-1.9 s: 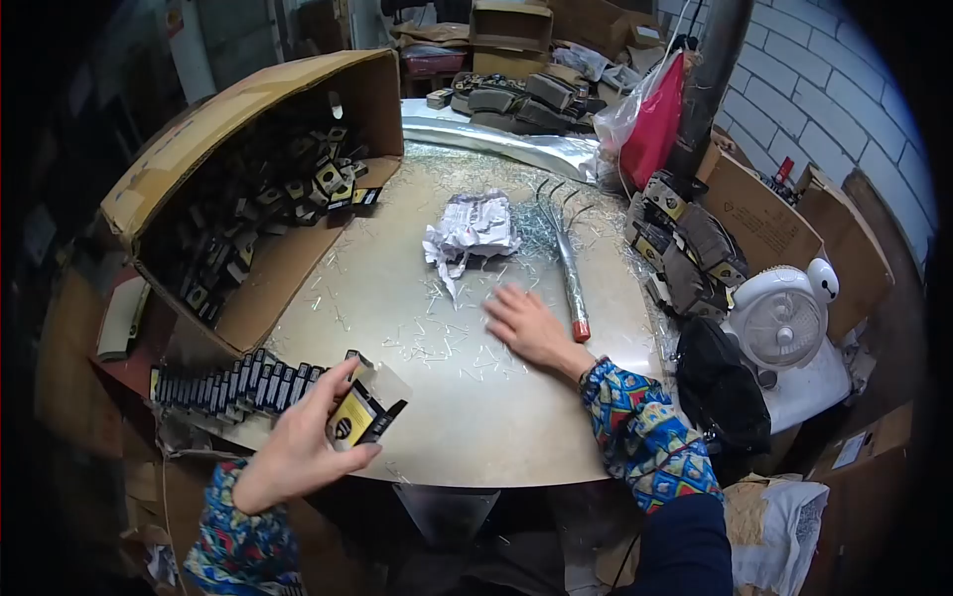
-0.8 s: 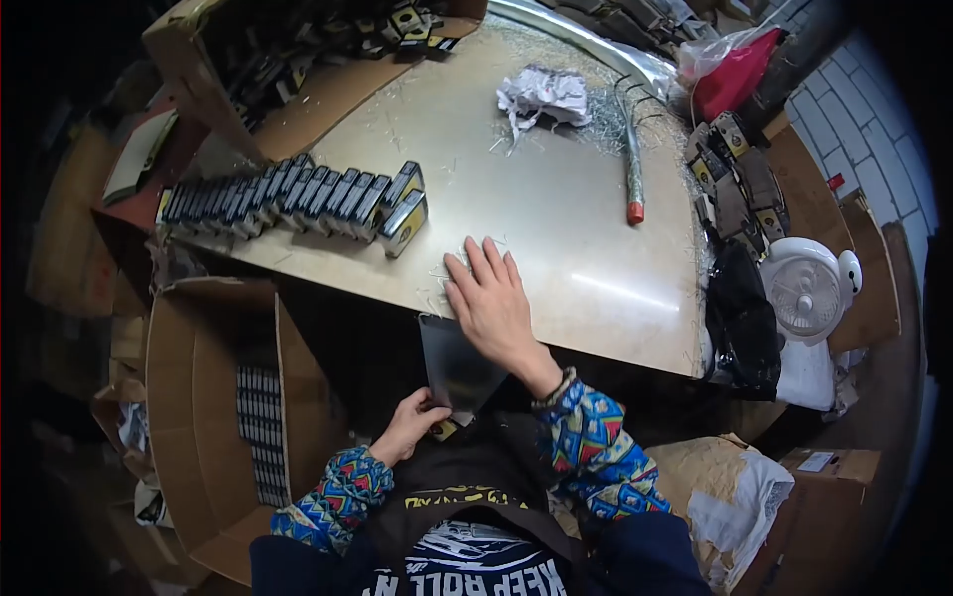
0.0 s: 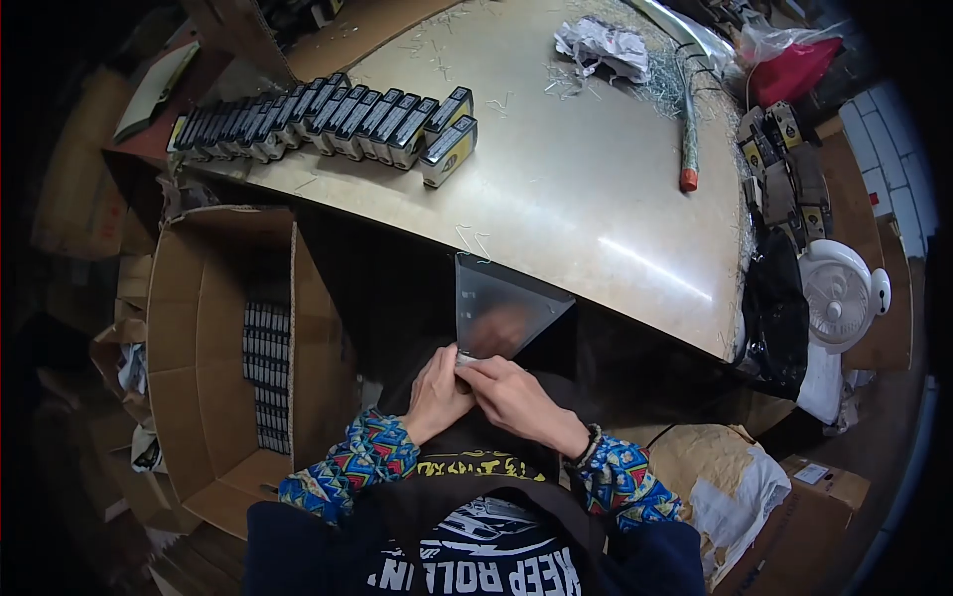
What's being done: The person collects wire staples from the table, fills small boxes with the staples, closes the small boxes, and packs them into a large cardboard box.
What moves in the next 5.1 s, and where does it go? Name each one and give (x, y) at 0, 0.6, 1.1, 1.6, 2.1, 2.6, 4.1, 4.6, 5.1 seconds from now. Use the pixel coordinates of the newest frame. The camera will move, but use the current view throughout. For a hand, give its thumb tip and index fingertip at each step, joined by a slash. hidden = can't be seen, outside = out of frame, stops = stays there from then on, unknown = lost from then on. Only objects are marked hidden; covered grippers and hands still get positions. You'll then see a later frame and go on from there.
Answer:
small black and yellow box: (465, 365) (477, 351) (492, 314) (498, 325) (499, 324) (499, 320) (510, 283) (458, 139) (451, 139)
left hand: (475, 385)/(456, 344) (494, 370)/(481, 306) (508, 342)/(477, 277) (506, 349)/(493, 287) (509, 345)/(496, 276) (515, 339)/(500, 279) (523, 303)/(505, 234) (467, 143)/(387, 108) (263, 109)/(214, 142)
right hand: (479, 392)/(461, 368) (493, 364)/(493, 342) (518, 331)/(521, 293) (527, 316)/(521, 301) (514, 309)/(519, 294) (511, 337)/(514, 307) (538, 281)/(538, 260) (437, 59)/(429, 81) (325, 41)/(337, 47)

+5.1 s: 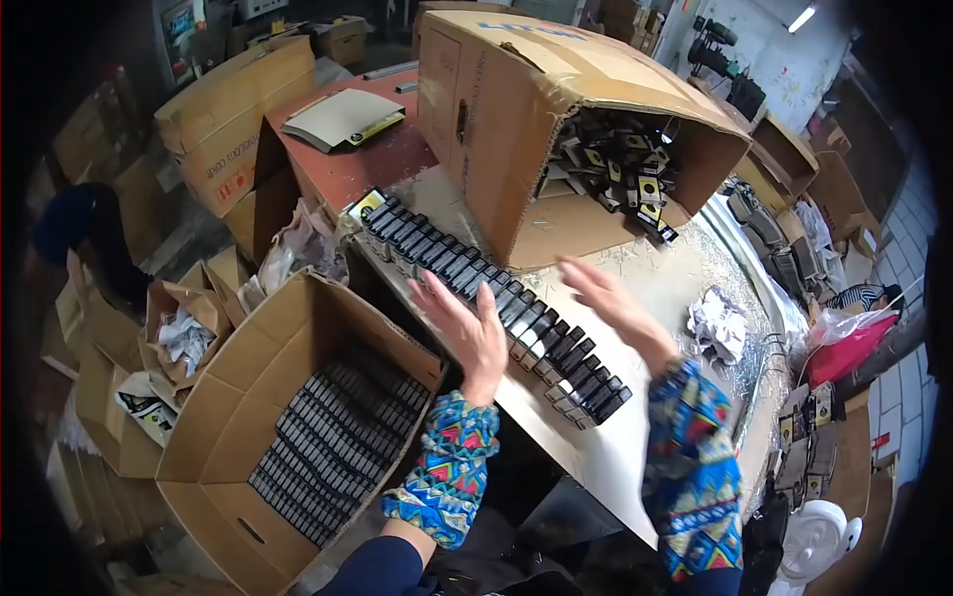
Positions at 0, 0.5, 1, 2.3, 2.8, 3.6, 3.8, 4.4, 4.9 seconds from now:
small black and yellow box: (612, 404) (609, 401) (656, 381) hidden hidden hidden hidden hidden hidden
row of small black boxes: (521, 320) (531, 328) (552, 317) (347, 514) (361, 502) (314, 487) (314, 487) hidden hidden
left hand: (485, 285)/(423, 271) (496, 287)/(460, 254) (478, 250)/(442, 248) (259, 460)/(242, 460) (277, 448)/(253, 447) (318, 475)/(318, 485) (314, 439)/(310, 434) (492, 526)/(491, 539) (509, 560)/(497, 564)
right hand: (566, 270)/(558, 263) (613, 386)/(605, 405) (627, 395)/(654, 370) (346, 521)/(355, 523) (354, 507)/(363, 505) (349, 518)/(350, 512) (461, 562)/(466, 557) outside outside

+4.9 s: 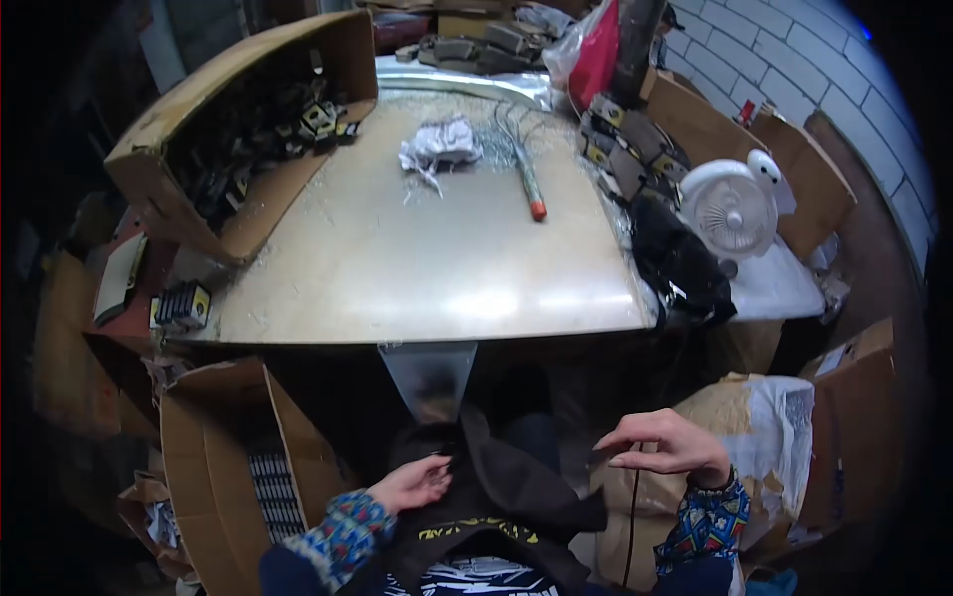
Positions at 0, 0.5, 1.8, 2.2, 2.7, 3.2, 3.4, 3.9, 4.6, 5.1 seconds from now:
crumpled white paper bundle: (441, 148) (441, 148) (469, 202) (472, 148) (418, 69) (423, 22) (383, 41) (352, 41) (377, 62) (382, 75)
metal hand rake with red tip: (526, 167) (524, 167) (549, 170) (566, 178) (540, 111) (504, 94) (511, 69) (512, 64) (527, 55) (566, 13)
pile of wire staples: (499, 146) (499, 146) (506, 210) (491, 200) (464, 111) (444, 108) (431, 188) (457, 176) stops
left hand: (445, 451)/(437, 463) (445, 190)/(423, 150) (477, 204)/(471, 193) (470, 153)/(469, 147) (430, 71)/(428, 73) (416, 42)/(410, 37) (390, 45)/(381, 45) (370, 38)/(360, 39) (377, 66)/(376, 55) (387, 93)/(394, 75)
right hand: (611, 461)/(601, 447) (529, 207)/(538, 195) (539, 105)/(543, 121) (566, 122)/(568, 131) (588, 56)/(580, 74) (531, 39)/(531, 57) (550, 12)/(550, 25) outside/(523, 14) outside outside/(560, 6)

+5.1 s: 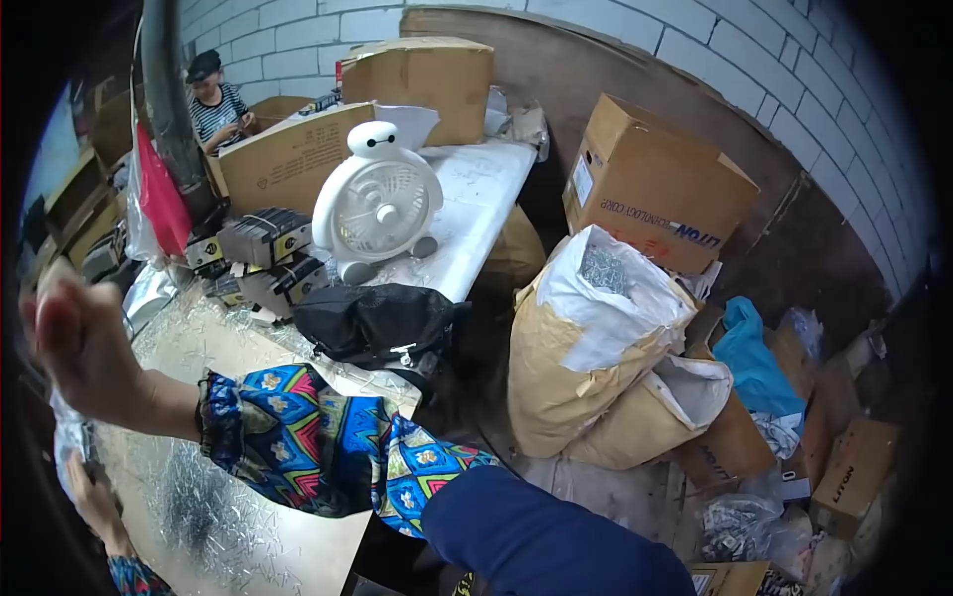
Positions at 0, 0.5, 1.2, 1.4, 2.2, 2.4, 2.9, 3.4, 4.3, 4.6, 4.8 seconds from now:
crumpled white paper bundle: (70, 440) (77, 418) (135, 476) stops
metal hand rake with red tip: (57, 325) (112, 397) (179, 378) (212, 368) (242, 343) stops
small black and yellow box: hidden hidden hidden hidden hidden outside (239, 591) outside outside outside outside
left hand: (88, 468)/(74, 446) (90, 462)/(85, 446) (170, 498)/(163, 489) (188, 532)/(171, 516) unknown

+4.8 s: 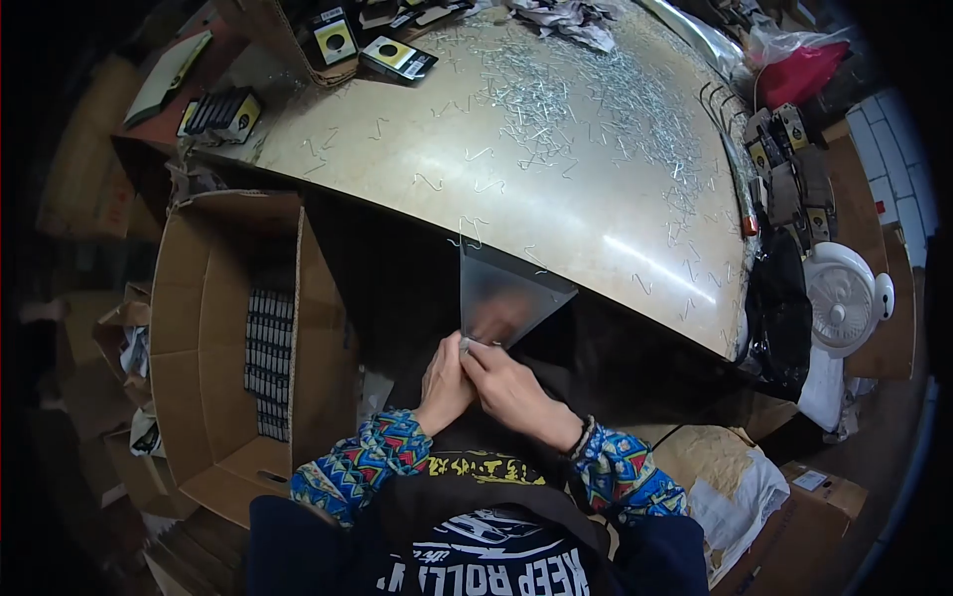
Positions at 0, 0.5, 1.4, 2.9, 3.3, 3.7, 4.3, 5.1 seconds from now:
small black and yellow box: (468, 352) (468, 342) (514, 300) (491, 306) (478, 293) (269, 103) (252, 119) (252, 119)
small black and yellow box: (398, 58) (398, 58) (398, 58) (398, 58) (398, 58) (398, 58) (438, 56) (437, 345)
left hand: (480, 369)/(460, 332) (485, 361)/(456, 295) (516, 336)/(487, 259) (507, 325)/(474, 273) (489, 316)/(466, 281) (314, 139)/(280, 104) (441, 74)/(436, 61) (432, 326)/(441, 316)
right hand: (486, 372)/(468, 350) (496, 347)/(490, 326) (548, 283)/(545, 274) (499, 307)/(500, 283) (485, 315)/(483, 297) (420, 248)/(406, 208) (573, 180)/(575, 152) (538, 188)/(535, 155)

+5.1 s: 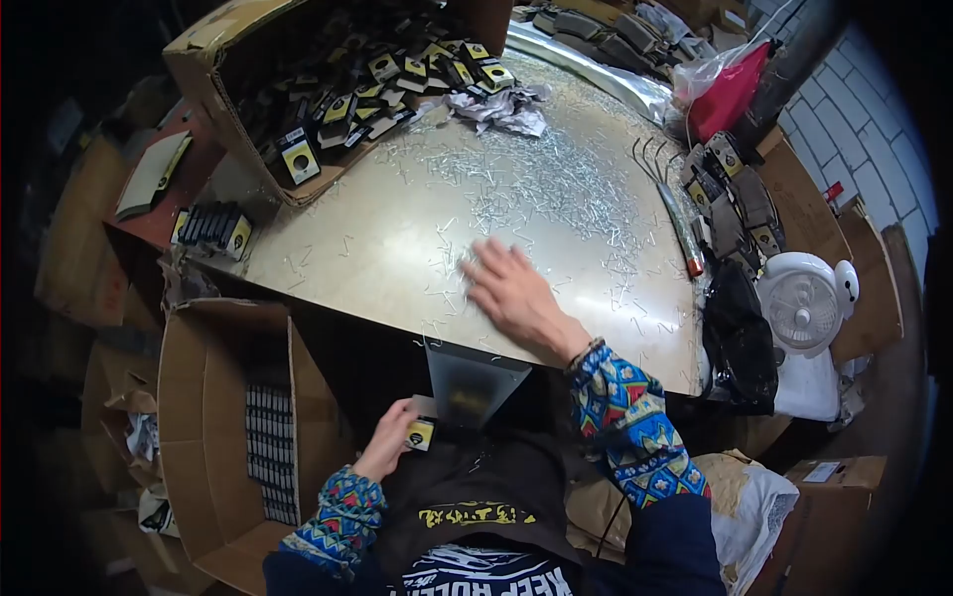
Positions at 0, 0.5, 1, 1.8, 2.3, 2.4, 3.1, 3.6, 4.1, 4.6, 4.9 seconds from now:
small black and yellow box: (420, 428) (452, 449) (455, 448) (443, 422) (464, 386) (470, 386) (462, 394) (461, 396) (454, 396) (451, 401) (448, 394)
left hand: (414, 412)/(421, 402) (449, 427)/(453, 421) (461, 441)/(451, 422) (469, 436)/(437, 390) (486, 408)/(448, 358) (486, 406)/(450, 359) (478, 410)/(444, 362) (478, 411)/(446, 367) (479, 413)/(440, 363) (472, 409)/(440, 373) (466, 405)/(440, 375)
right hand: (483, 285)/(478, 256) (430, 305)/(431, 267) (482, 400)/(462, 384) (472, 411)/(466, 394) (484, 398)/(489, 360) (479, 392)/(485, 352) (467, 383)/(461, 367) (466, 406)/(464, 374) (465, 398)/(460, 375) (459, 398)/(457, 379) (458, 400)/(456, 383)

